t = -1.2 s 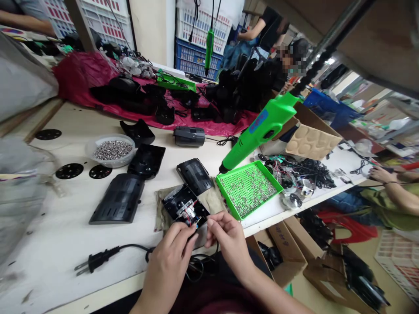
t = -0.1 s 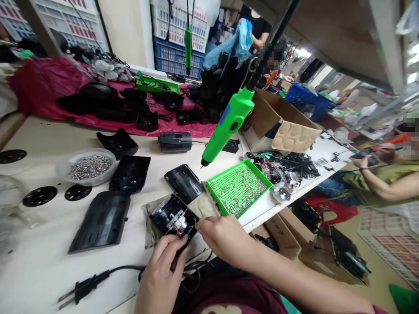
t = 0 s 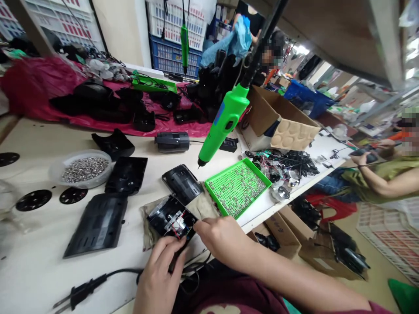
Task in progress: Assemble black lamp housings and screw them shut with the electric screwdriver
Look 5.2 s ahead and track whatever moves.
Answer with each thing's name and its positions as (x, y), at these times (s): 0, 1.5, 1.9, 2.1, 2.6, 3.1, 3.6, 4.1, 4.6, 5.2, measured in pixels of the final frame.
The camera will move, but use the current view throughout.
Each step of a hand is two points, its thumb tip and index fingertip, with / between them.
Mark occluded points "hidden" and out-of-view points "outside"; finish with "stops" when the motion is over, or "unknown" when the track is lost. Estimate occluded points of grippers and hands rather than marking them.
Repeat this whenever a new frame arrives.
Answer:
black lamp body with wiring and power cord: (172, 221) (175, 224) (174, 224) (175, 223) (177, 222) (174, 226) (155, 240) (158, 238) (161, 238) (145, 257)
black curved housing cover: (183, 184) (183, 184) (183, 184) (183, 184) (183, 184) (183, 184) (183, 184) (181, 185) (179, 188) (166, 235)
left hand: (186, 250)/(188, 242) (162, 293)/(158, 263) (184, 239)/(152, 211) (183, 241)/(151, 213) (185, 238)/(154, 211) (183, 242)/(148, 216) (116, 243)/(144, 217) (122, 241)/(146, 218) (124, 243)/(148, 220) (117, 249)/(144, 226)
right hand: (204, 232)/(200, 234) (201, 223)/(194, 218) (190, 211)/(186, 210) (187, 212)/(185, 213) (189, 210)/(187, 214) (195, 224)/(186, 215) (183, 232)/(170, 225) (182, 202)/(186, 174) (186, 204)/(186, 177) (175, 276)/(171, 235)

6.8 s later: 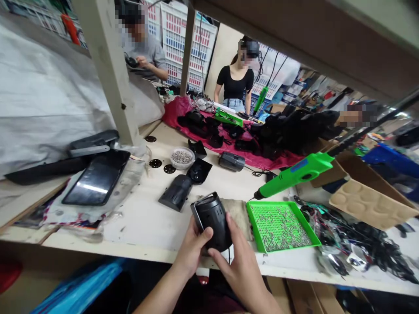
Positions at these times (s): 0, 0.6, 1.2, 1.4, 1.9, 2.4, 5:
black lamp body with wiring and power cord: (208, 224) (209, 224) (209, 219) (208, 217) (204, 215) (211, 225) (220, 219)
black curved housing cover: (213, 222) (214, 221) (212, 216) (211, 214) (206, 214) (213, 226) (221, 219)
green electric screwdriver: (295, 175) (295, 175) (295, 175) (295, 175) (295, 175) (295, 175) (330, 211)
left hand: (212, 226)/(210, 210) (221, 225)/(211, 210) (222, 213)/(211, 204) (222, 210)/(210, 201) (201, 206)/(205, 200) (216, 226)/(208, 211) (226, 211)/(216, 208)
right hand: (216, 246)/(229, 214) (214, 247)/(229, 211) (209, 243)/(231, 210) (210, 244)/(229, 210) (218, 241)/(227, 228) (231, 236)/(229, 218) (312, 213)/(299, 202)

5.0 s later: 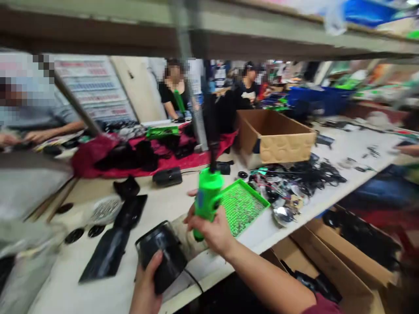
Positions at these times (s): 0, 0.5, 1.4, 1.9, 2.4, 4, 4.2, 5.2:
black lamp body with wiring and power cord: (161, 256) (161, 255) (166, 256) (164, 259) (158, 252) hidden (166, 251) (168, 244)
black curved housing cover: (162, 256) (161, 255) (166, 255) (164, 258) (158, 251) hidden (166, 250) (169, 243)
green electric screwdriver: (208, 202) (210, 189) (201, 210) (185, 201) (219, 230) (215, 212) (187, 198) (200, 206)
left hand: (159, 246)/(159, 244) (159, 247)/(155, 240) (166, 247)/(164, 240) (167, 246)/(161, 237) (154, 242)/(157, 235) unknown
right hand: (183, 221)/(188, 207) (177, 206)/(177, 190) (161, 232)/(163, 199) (130, 235)/(138, 216) (181, 262)/(176, 214) (168, 243)/(162, 208) (167, 215)/(156, 197) (194, 214)/(156, 215)

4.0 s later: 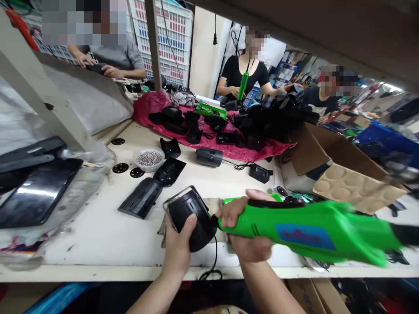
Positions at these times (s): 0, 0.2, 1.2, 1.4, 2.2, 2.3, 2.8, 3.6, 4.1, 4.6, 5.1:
black lamp body with wiring and power cord: hidden (198, 224) (200, 219) (200, 217) (202, 221) (202, 219) (200, 221) (189, 223) (192, 224) stops
black curved housing cover: hidden (198, 223) (201, 218) (201, 217) (203, 220) (203, 219) (201, 220) (190, 223) (193, 224) stops
green electric screwdriver: (301, 228) (247, 191) (267, 208) (257, 199) (331, 265) (324, 262) (283, 229) (272, 175) (228, 147) stops
right hand: (266, 238)/(248, 192) (259, 204)/(229, 175) (303, 223)/(236, 195) (315, 213)/(244, 189) (317, 251)/(255, 237) (314, 260)/(246, 232) (324, 267)/(231, 225) (304, 186)/(259, 170) (237, 233)/(234, 230) (227, 228)/(224, 228) (220, 231)/(212, 231)

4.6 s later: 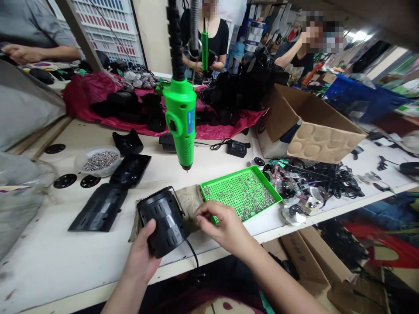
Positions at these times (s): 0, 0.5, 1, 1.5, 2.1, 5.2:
black lamp body with wiring and power cord: (162, 222) (165, 221) (169, 220) (159, 226) (154, 222) hidden
black curved housing cover: (163, 222) (165, 221) (170, 219) (160, 226) (154, 222) hidden
green electric screwdriver: (181, 122) (181, 122) (181, 122) (196, 136) (257, 196) (225, 161)
assembled black lamp housing with bracket: (168, 143) (168, 143) (168, 143) (168, 143) (168, 143) (114, 98)
left hand: (157, 217)/(159, 208) (161, 215)/(160, 204) (168, 211)/(161, 203) (152, 216)/(151, 206) (151, 212)/(150, 206) (100, 103)/(95, 103)
right hand: (201, 216)/(197, 218) (193, 222)/(184, 224) (198, 226)/(185, 211) (198, 145)/(183, 130) (297, 224)/(187, 197) unknown

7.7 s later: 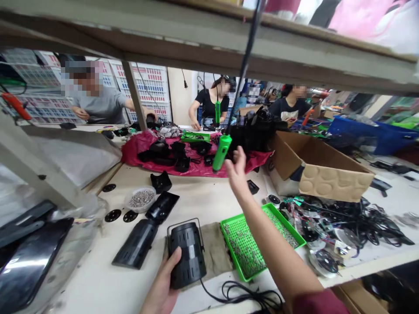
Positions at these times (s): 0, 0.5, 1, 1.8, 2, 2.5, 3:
green electric screwdriver: (222, 153) (193, 143) (212, 179) (230, 198) (258, 205) (244, 212) (257, 227)
assembled black lamp housing with bracket: (187, 254) (186, 252) (185, 249) (188, 255) (190, 255) (190, 253) (195, 253)
right hand: (223, 162)/(235, 147) (185, 148)/(192, 138) (214, 177)/(206, 168) (218, 210)/(217, 197) (244, 212)/(230, 198) (236, 217)/(223, 207) (253, 240)/(229, 215)

